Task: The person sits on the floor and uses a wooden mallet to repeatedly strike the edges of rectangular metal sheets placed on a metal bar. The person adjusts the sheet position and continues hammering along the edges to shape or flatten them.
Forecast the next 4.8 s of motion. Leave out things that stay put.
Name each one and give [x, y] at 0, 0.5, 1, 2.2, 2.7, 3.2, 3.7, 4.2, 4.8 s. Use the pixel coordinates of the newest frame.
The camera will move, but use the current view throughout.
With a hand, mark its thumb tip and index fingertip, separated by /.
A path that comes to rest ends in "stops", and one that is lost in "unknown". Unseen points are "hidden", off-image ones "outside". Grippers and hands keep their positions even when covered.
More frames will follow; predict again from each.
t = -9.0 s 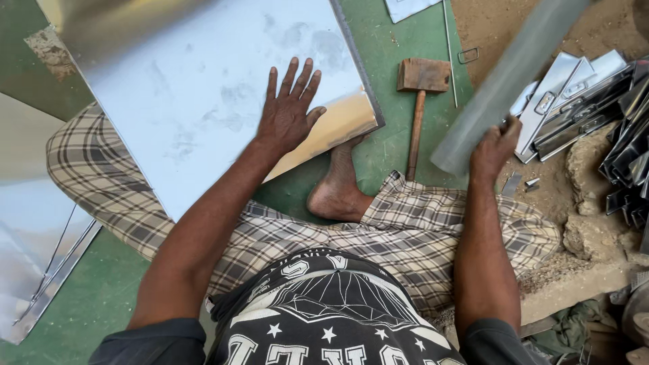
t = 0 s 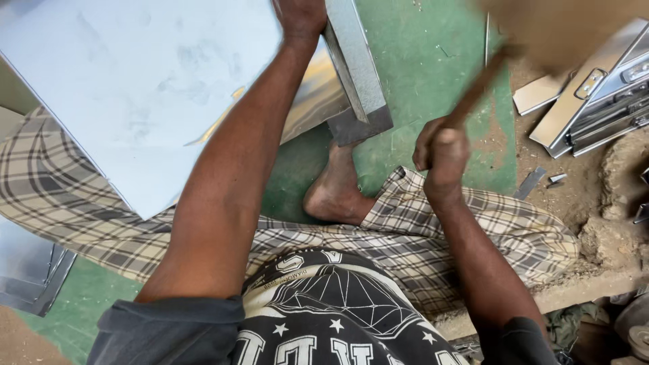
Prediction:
wooden mallet: [512, 51] [508, 92] [604, 140] [455, 63] stops
grey metal angle bar: hidden hidden [345, 38] [492, 94] [522, 78] stops
shiny rectangular metal sheet: hidden hidden [167, 46] outside outside outside [25, 159] stops
right hand: [437, 122]/[426, 138] [457, 173]/[437, 181] [554, 147]/[510, 148] [487, 88]/[516, 83] [478, 78]/[508, 58] [452, 37]/[453, 27] outside outside outside

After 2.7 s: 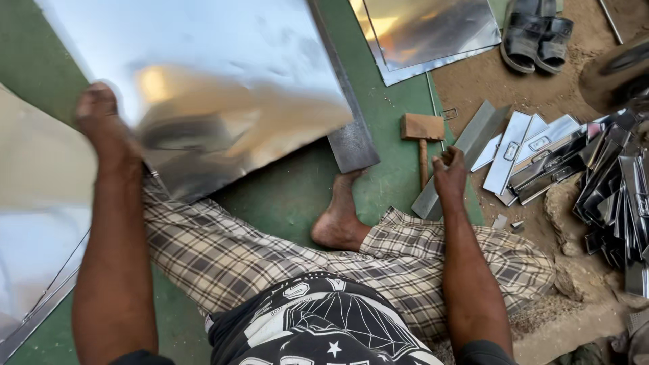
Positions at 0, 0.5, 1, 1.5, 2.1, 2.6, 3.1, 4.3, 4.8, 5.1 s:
shiny rectangular metal sheet: [203, 66] [37, 170] [44, 215] stops
shiny rectangular metal sheet: [431, 22] [431, 22] [431, 22] [431, 22] [425, 19] outside [365, 63] [360, 78] [366, 70] [368, 68]
left hand: [94, 78]/[98, 84] [4, 218]/[14, 204] [290, 83]/[258, 45] [309, 71]/[269, 20] [312, 74]/[272, 21] [258, 130]/[259, 118] [293, 102]/[299, 109] [291, 104]/[309, 108] [303, 101]/[314, 100] [313, 94]/[321, 97]
right hand: [435, 153]/[452, 140] [413, 129]/[413, 126] [421, 52]/[415, 64] [430, 42]/[424, 50] [378, 59]/[386, 60] [364, 53]/[369, 54] [350, 164]/[365, 130] [328, 151]/[351, 118] [339, 140]/[353, 117] [355, 123]/[364, 108]

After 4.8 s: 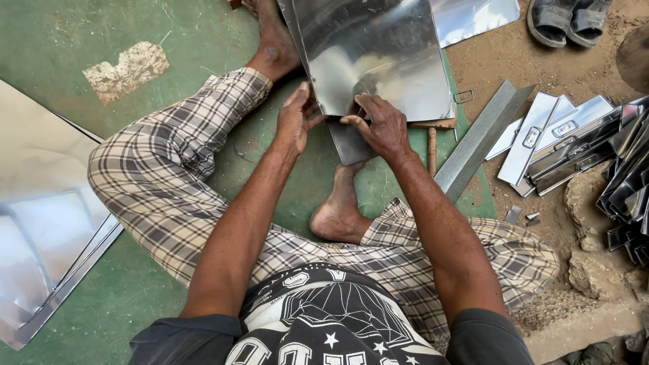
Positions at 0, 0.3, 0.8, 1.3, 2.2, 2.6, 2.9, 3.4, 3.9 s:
shiny rectangular metal sheet: hidden hidden hidden [473, 52] outside outside [377, 29] [257, 64] [262, 71]
shiny rectangular metal sheet: [370, 49] [375, 47] [462, 41] [543, 61] outside outside outside outside outside
left hand: [303, 84]/[316, 82] [314, 76]/[324, 79] [440, 23]/[406, 39] outside outside outside [304, 6]/[307, 2] [187, 98]/[186, 90] [192, 120]/[176, 103]
right hand: [343, 125]/[358, 100] [360, 108]/[370, 90] [431, 94]/[435, 67] [522, 68]/[526, 48] [599, 47]/[606, 48] [584, 67]/[592, 63] outside outside [361, 90]/[370, 64]

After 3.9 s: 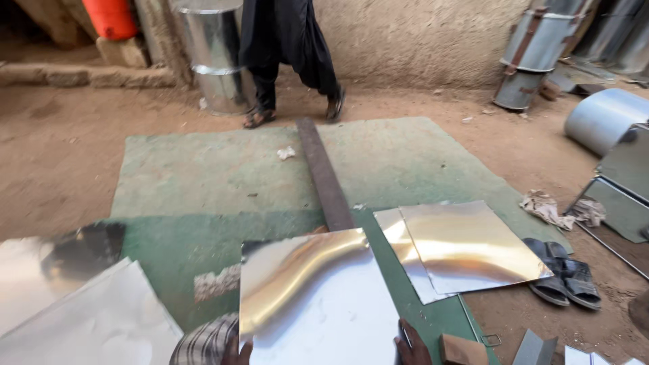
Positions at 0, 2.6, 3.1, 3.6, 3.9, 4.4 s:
grey metal angle bar: [534, 350] [534, 350] [534, 350] outside [444, 317] [371, 302]
shiny rectangular metal sheet: [316, 304] [303, 317] [308, 317] [313, 318] [307, 316] [298, 318]
left hand: [253, 336]/[246, 320] outside/[325, 352] outside outside outside [367, 310]/[347, 289]
right hand: [392, 330]/[399, 310] [388, 307]/[406, 291] outside outside outside/[462, 356] [384, 347]/[396, 321]

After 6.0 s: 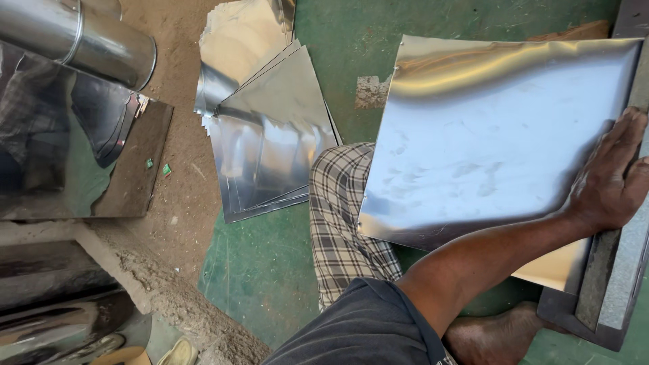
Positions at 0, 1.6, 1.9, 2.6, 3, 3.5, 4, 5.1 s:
grey metal angle bar: [624, 193] hidden hidden [624, 240] [626, 237] [629, 239] [632, 234] [635, 230]
shiny rectangular metal sheet: [495, 152] hidden hidden [448, 163] [445, 163] [446, 164] [452, 161] [457, 160]
right hand: [601, 325]/[590, 343] outside outside outside outside outside outside outside

